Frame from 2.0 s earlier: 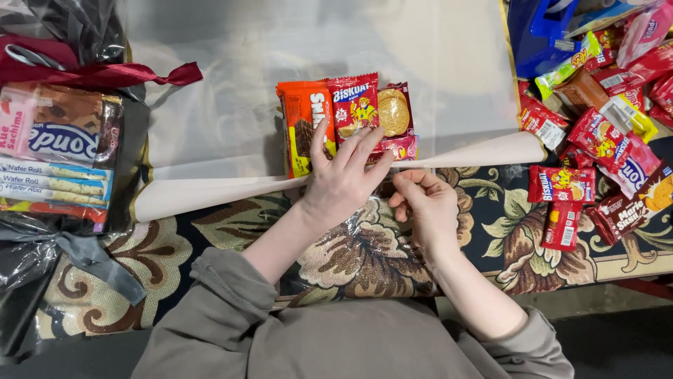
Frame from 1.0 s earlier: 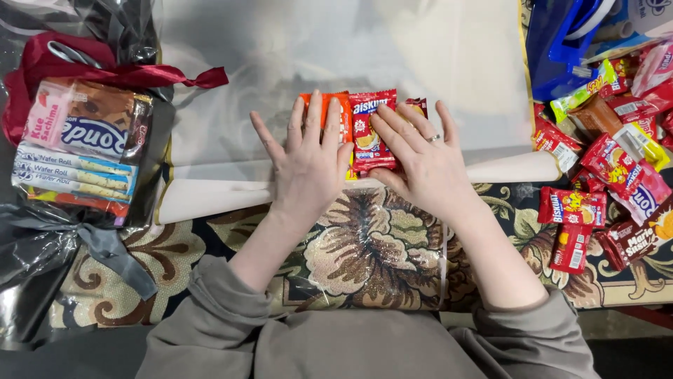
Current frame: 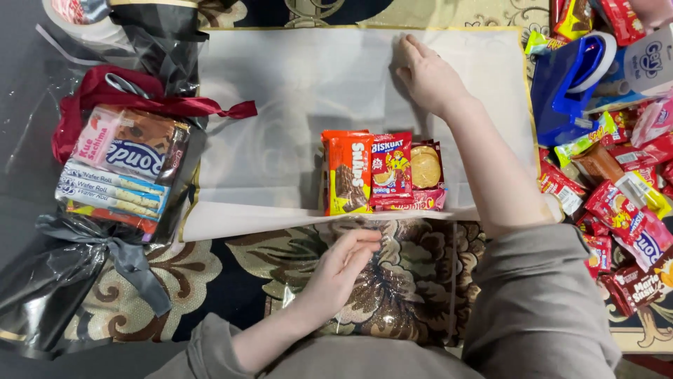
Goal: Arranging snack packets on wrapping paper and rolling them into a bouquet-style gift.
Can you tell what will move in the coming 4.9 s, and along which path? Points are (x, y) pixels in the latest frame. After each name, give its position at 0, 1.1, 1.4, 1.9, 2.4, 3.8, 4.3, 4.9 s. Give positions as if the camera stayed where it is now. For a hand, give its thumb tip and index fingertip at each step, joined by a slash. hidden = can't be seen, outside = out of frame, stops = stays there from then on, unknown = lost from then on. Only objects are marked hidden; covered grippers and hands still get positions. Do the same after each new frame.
bundle of red and orange snack packets: (381, 173) (403, 195) (436, 182) (408, 192) (390, 193) (391, 185) stops
white gold-edged wrapping paper: (360, 124) (427, 207) (465, 198) (401, 222) (385, 254) (372, 244) stops
left hand: (368, 251)/(382, 238) (375, 221)/(379, 208) (389, 196)/(385, 155) (422, 166)/(441, 118) (400, 154)/(414, 139) (329, 138)/(339, 126) (348, 269)/(372, 244) (413, 225)/(423, 211)
right hand: (400, 71)/(404, 38) (475, 199)/(472, 184) (516, 265)/(520, 230) (405, 278)/(451, 239) outside (461, 164)/(453, 146) (414, 230)/(419, 187) (449, 226)/(462, 207)

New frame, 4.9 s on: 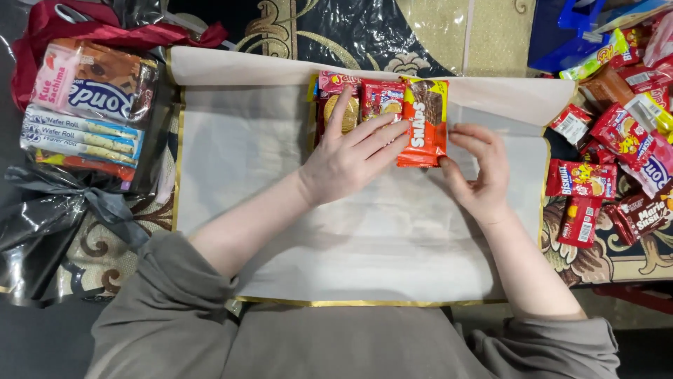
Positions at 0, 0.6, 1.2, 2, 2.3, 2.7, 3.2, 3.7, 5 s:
piece of clear tape: hidden hidden hidden hidden hidden hidden hidden (600, 41) (593, 104)
left hand: (402, 154)/(412, 137) (413, 160)/(430, 136) (401, 132)/(412, 101) (418, 161)/(429, 128) (417, 155)/(429, 133) (418, 146)/(431, 130) (411, 137)/(426, 127) (411, 136)/(425, 127) (414, 146)/(427, 126)
right hand: (442, 157)/(455, 134) (431, 156)/(442, 147) (433, 158)/(435, 145) (430, 157)/(439, 145) (429, 159)/(437, 144) (438, 163)/(451, 133) (591, 20)/(601, 31) (605, 44)/(603, 48) (639, 75)/(632, 83)

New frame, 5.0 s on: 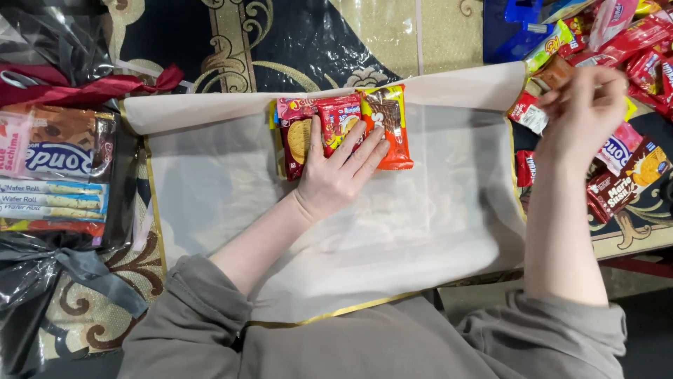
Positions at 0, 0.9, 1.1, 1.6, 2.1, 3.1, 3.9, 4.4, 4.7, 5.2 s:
piece of clear tape: (547, 97) (391, 178) (391, 174) (389, 172) hidden hidden hidden hidden hidden hidden
left hand: (379, 163)/(388, 142) (386, 173)/(392, 141) (393, 169)/(391, 140) (391, 159)/(390, 140) (391, 162)/(389, 142) (361, 154)/(380, 127) (360, 161)/(341, 130) (356, 164)/(341, 130) (353, 171)/(340, 132) (338, 162)/(340, 132)
right hand: (584, 66)/(579, 74) (391, 183)/(391, 187) (390, 179)/(391, 183) (386, 176)/(386, 179) (383, 169)/(409, 176) (394, 160)/(410, 147) (576, 40)/(591, 29) (577, 41)/(583, 31) (568, 19)/(571, 12) (548, 8)/(549, 13)

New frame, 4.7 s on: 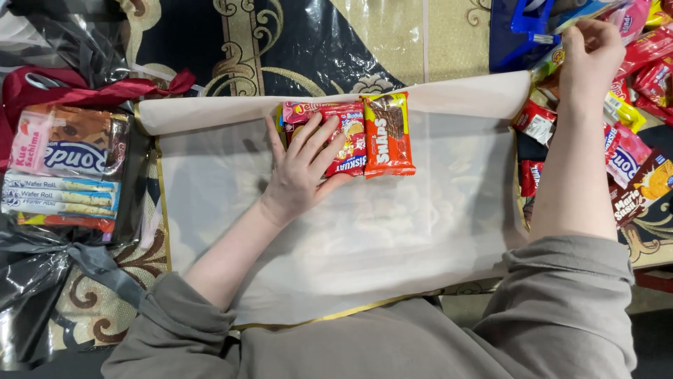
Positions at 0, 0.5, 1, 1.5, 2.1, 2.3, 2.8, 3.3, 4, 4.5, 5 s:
piece of clear tape: hidden hidden (532, 59) (571, 54) (347, 183) (346, 180) (347, 179) hidden hidden hidden hidden
left hand: (356, 175)/(343, 136) (341, 166)/(344, 137) (340, 166)/(344, 137) (334, 167)/(343, 137) (335, 166)/(345, 136) (335, 167)/(345, 135) (348, 167)/(346, 134) (353, 169)/(347, 133) (352, 168)/(347, 135) (351, 171)/(347, 135) (327, 271)/(307, 263)
right hand: (573, 29)/(576, 23) (553, 19)/(554, 24) (533, 60)/(533, 63) (572, 53)/(571, 64) (351, 196)/(347, 188) (354, 192)/(346, 183) (358, 189)/(348, 181) (345, 189)/(344, 183) (343, 176)/(340, 181) (352, 174)/(345, 180) (366, 309)/(351, 281)

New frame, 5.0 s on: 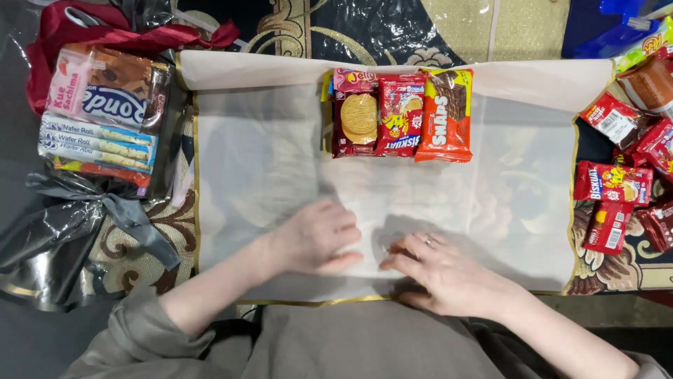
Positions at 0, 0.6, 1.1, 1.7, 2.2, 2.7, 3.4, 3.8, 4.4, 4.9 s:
white gold-edged wrapping paper: (385, 181) (382, 181) (379, 171) (382, 159) (383, 154) (381, 153) (383, 151) (384, 140) (382, 130) (383, 121)
left hand: (363, 254)/(343, 243) (327, 260)/(351, 244) (273, 218)/(277, 215) (316, 205)/(315, 173) (320, 203)/(318, 156) (323, 232)/(309, 162) (314, 228)/(299, 180) (287, 191)/(290, 176) (322, 193)/(317, 165) (315, 151)/(310, 153)
right hand: (397, 296)/(386, 267) (438, 263)/(412, 246) (463, 250)/(454, 228) (473, 176)/(479, 162) (415, 240)/(412, 179) (420, 239)/(421, 174) (445, 224)/(447, 194) (461, 198)/(460, 194) (457, 171)/(467, 169) (463, 161)/(460, 162)

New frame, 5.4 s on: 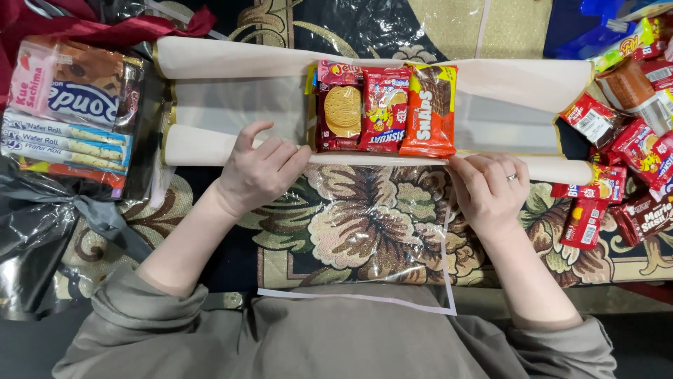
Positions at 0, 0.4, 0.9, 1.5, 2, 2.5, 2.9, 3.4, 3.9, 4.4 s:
left hand: (311, 153)/(308, 152) (310, 154)/(299, 158) (311, 148)/(300, 151) (312, 148)/(299, 151) (409, 153)/(416, 150) (413, 150)/(417, 150) (425, 145)/(427, 142) (424, 147)/(428, 145) stops
right hand: (449, 156)/(452, 161) (448, 169)/(449, 167) (444, 168)/(450, 161) (449, 156)/(442, 151) (450, 151)/(449, 147) (450, 150)/(452, 148) (453, 148)/(456, 147) (448, 151)/(446, 146) (631, 36)/(630, 25) (623, 2)/(620, 13)

